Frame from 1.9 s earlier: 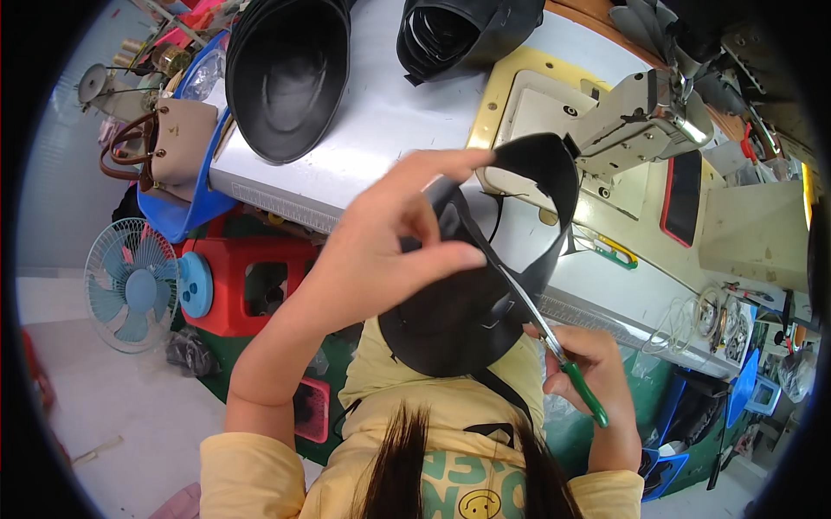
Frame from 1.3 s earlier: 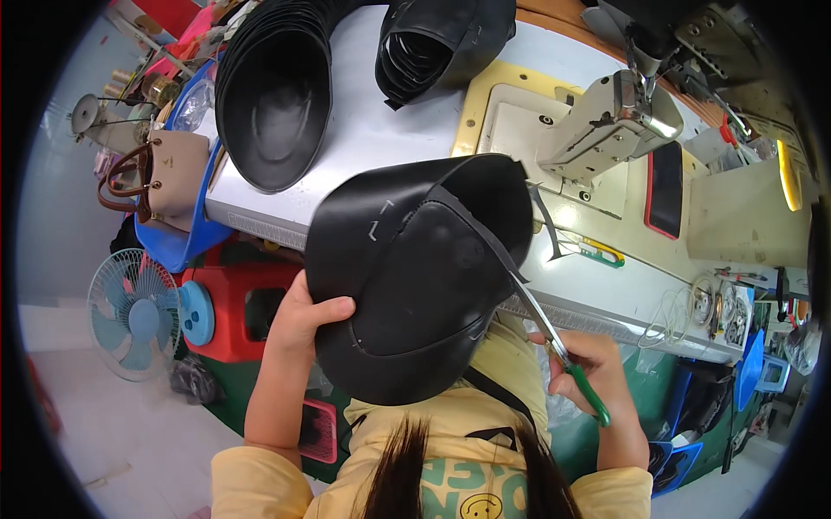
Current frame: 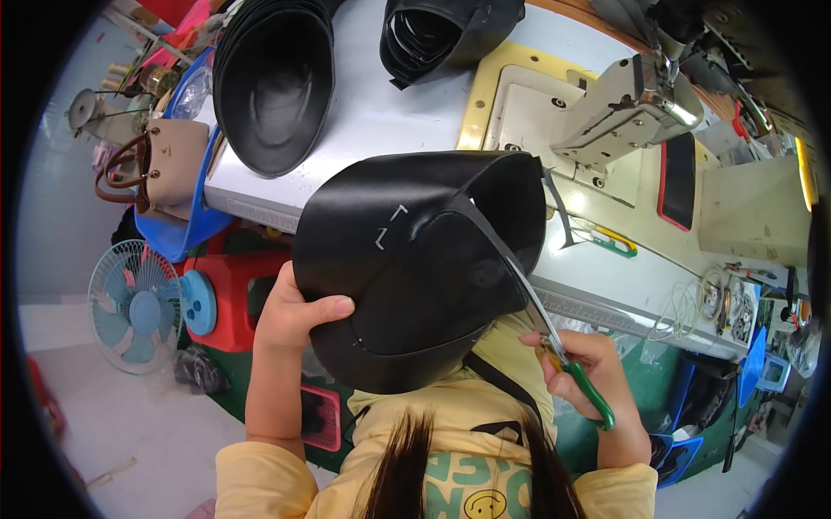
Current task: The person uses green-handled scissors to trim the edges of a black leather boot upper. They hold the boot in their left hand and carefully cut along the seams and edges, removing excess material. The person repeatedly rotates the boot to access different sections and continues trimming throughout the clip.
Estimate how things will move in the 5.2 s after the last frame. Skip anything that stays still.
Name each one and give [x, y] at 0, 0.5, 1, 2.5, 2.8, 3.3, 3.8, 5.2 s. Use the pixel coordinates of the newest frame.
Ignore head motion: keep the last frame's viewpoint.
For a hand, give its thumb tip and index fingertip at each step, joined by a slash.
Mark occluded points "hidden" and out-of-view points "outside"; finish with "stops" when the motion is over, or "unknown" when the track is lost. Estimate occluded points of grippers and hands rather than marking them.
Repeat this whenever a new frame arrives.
green-handled scissors: [554, 345] [550, 342] [544, 339] [540, 355] [543, 361] [535, 379] [533, 376] [536, 355]
black leather boot upper: [413, 270] [413, 270] [420, 272] [421, 280] [410, 299] [409, 317] [409, 310] [453, 309]
left hand: [351, 305]/[351, 255] [349, 310]/[353, 272] [356, 318]/[359, 294] [391, 271]/[418, 227] [408, 283]/[442, 246] [424, 306]/[464, 281] [434, 305]/[469, 290] [436, 313]/[478, 283]
right hand: [543, 391]/[527, 340] [532, 398]/[525, 338] [531, 388]/[519, 339] [527, 408]/[525, 357] [531, 415]/[530, 360] [536, 431]/[520, 377] [525, 425]/[529, 370] [527, 393]/[525, 362]

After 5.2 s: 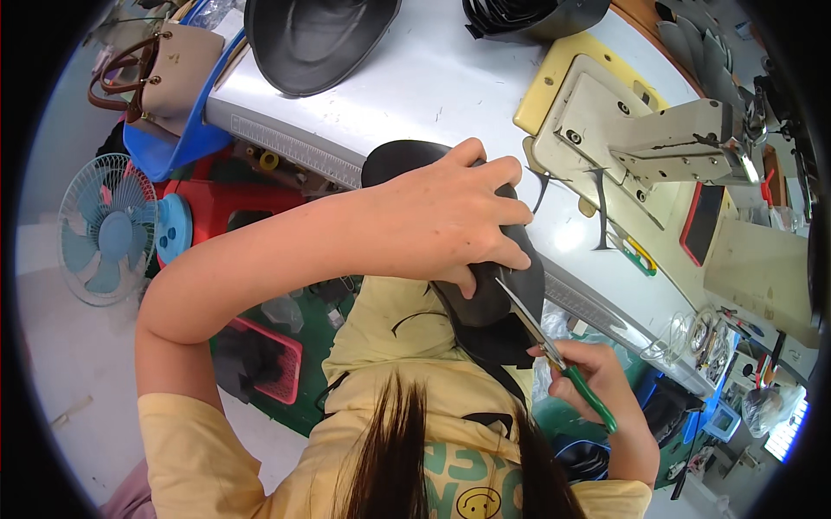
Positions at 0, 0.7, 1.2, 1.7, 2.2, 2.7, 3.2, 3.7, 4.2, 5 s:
green-handled scissors: [551, 352] [547, 389] [599, 365] [544, 308] [558, 318] [567, 325] [600, 334] [552, 320] [715, 387] [586, 294]
black leather boot upper: [483, 288] [473, 306] [452, 237] [477, 221] [499, 228] [508, 232] [515, 243] [512, 242] [354, 139] [311, 17]
thin black leather strip: hidden hidden hidden [559, 197] [559, 197] [559, 197] [559, 197] [615, 284] [652, 365] hidden
left hand: [461, 289]/[516, 266] [469, 326]/[462, 303] [437, 232]/[465, 178] [484, 255]/[496, 210] [504, 275]/[520, 222] [518, 297]/[535, 221] [510, 293]/[530, 230] [494, 347]/[534, 295] [381, 172]/[375, 101] outside
right hand: [537, 390]/[536, 356] [531, 432]/[539, 380] [555, 407]/[594, 324] [505, 357]/[546, 281] [511, 359]/[562, 290] [515, 361]/[571, 296] [548, 367]/[591, 298] [561, 342]/[587, 272] [661, 396]/[682, 355] [562, 332]/[579, 271]

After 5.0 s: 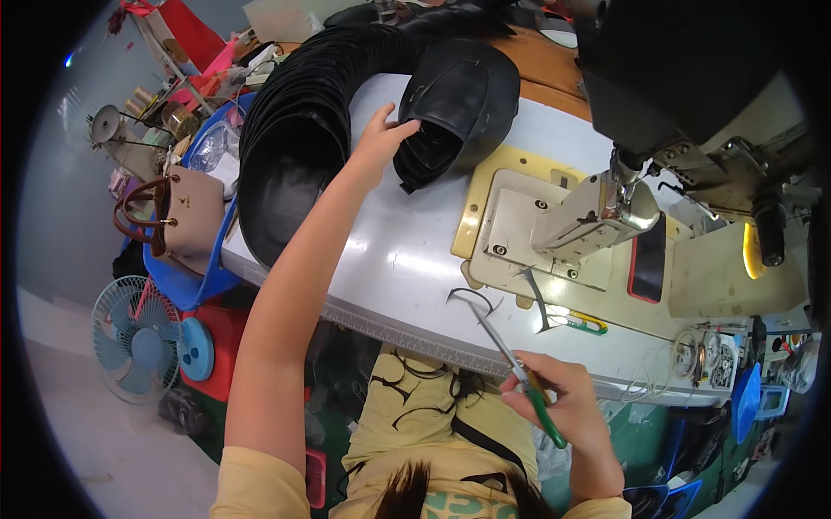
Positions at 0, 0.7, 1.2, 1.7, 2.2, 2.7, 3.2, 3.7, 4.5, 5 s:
green-handled scissors: [519, 371] [518, 370] [507, 399] [511, 399] [513, 402] [514, 404] [478, 418] [525, 405] [512, 396] [519, 397]
black leather boot upper: [461, 101] [446, 262] [445, 305] [441, 308] [437, 312] [438, 317] [407, 390] [453, 361] [478, 376] [469, 379]
left hand: [414, 124]/[390, 108] [425, 312]/[436, 292] [446, 355]/[454, 334] [452, 349]/[457, 327] [451, 366]/[457, 334] [451, 380]/[453, 342] [429, 397]/[458, 385] [427, 363]/[435, 349] [478, 346]/[463, 341] [473, 350]/[460, 345]
right hand: [506, 402]/[510, 356] [498, 416]/[519, 353] [488, 432]/[497, 387] [492, 429]/[495, 392] [496, 430]/[496, 406] [491, 438]/[496, 401] [488, 439]/[491, 400] [502, 443]/[524, 378] [487, 430]/[490, 361] [494, 435]/[503, 371]

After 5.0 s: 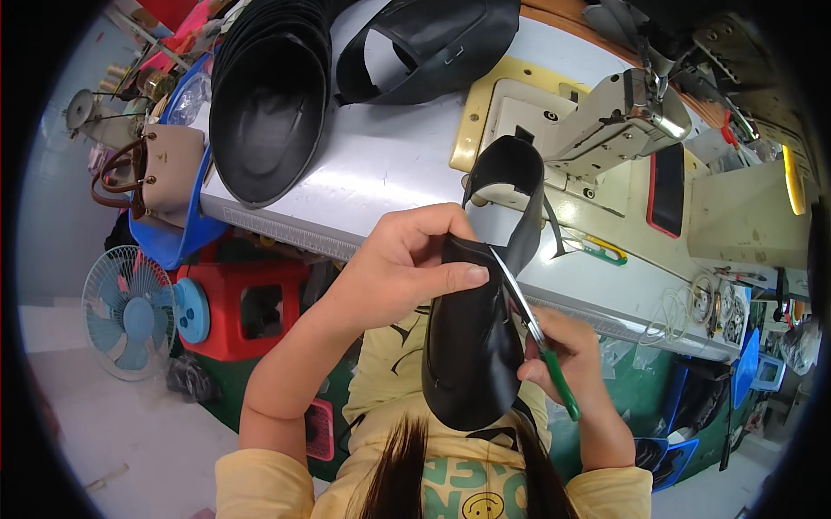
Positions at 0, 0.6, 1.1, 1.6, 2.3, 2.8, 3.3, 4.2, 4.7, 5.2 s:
green-handled scissors: [536, 333] [549, 348] [545, 356] [546, 357] [541, 360] [541, 367] [529, 364] [522, 377] [528, 383] [521, 388]
black leather boot upper: [476, 311] [449, 324] [451, 301] [405, 290] [404, 296] [406, 300] [404, 305] [412, 309] [414, 329] [402, 339]
left hand: [481, 274]/[465, 267] [467, 298]/[454, 281] [382, 241]/[381, 225] [343, 318]/[347, 264] [347, 333]/[356, 274] [334, 321]/[365, 264] [345, 332]/[367, 274] [349, 313]/[403, 269] [390, 304]/[426, 280] [420, 319]/[447, 303]
right hand: [508, 381]/[516, 303] [520, 396]/[534, 324] [525, 404]/[528, 347] [532, 407]/[525, 348] [525, 403]/[516, 355] [526, 415]/[517, 363] [519, 413]/[505, 360] [509, 424]/[504, 369] [520, 431]/[513, 378] [519, 431]/[516, 380]

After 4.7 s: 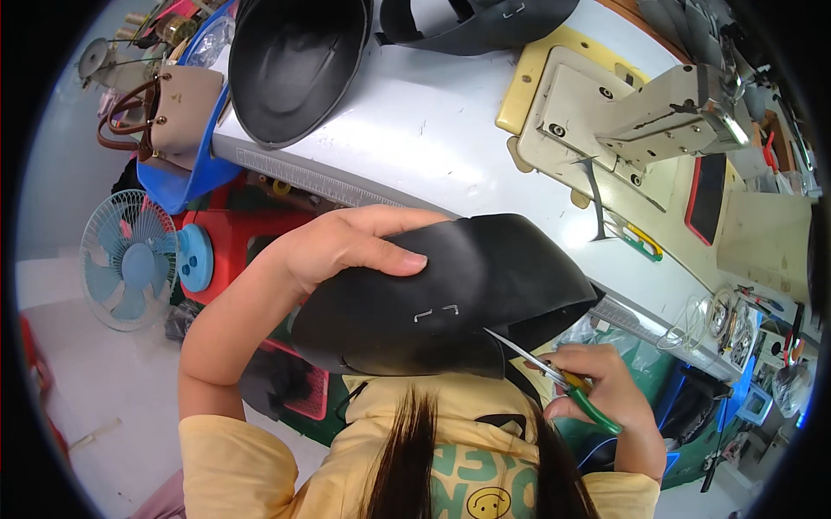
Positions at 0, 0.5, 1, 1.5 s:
green-handled scissors: [552, 372] [543, 376] [557, 346] [573, 350]
black leather boot upper: [444, 298] [427, 308] [472, 280] [481, 289]
left hand: [422, 267]/[462, 244] [453, 288]/[482, 274] [460, 297]/[500, 241] [463, 296]/[484, 264]
right hand: [537, 423]/[536, 364] [534, 422]/[539, 366] [545, 389]/[541, 353] [557, 400]/[566, 355]

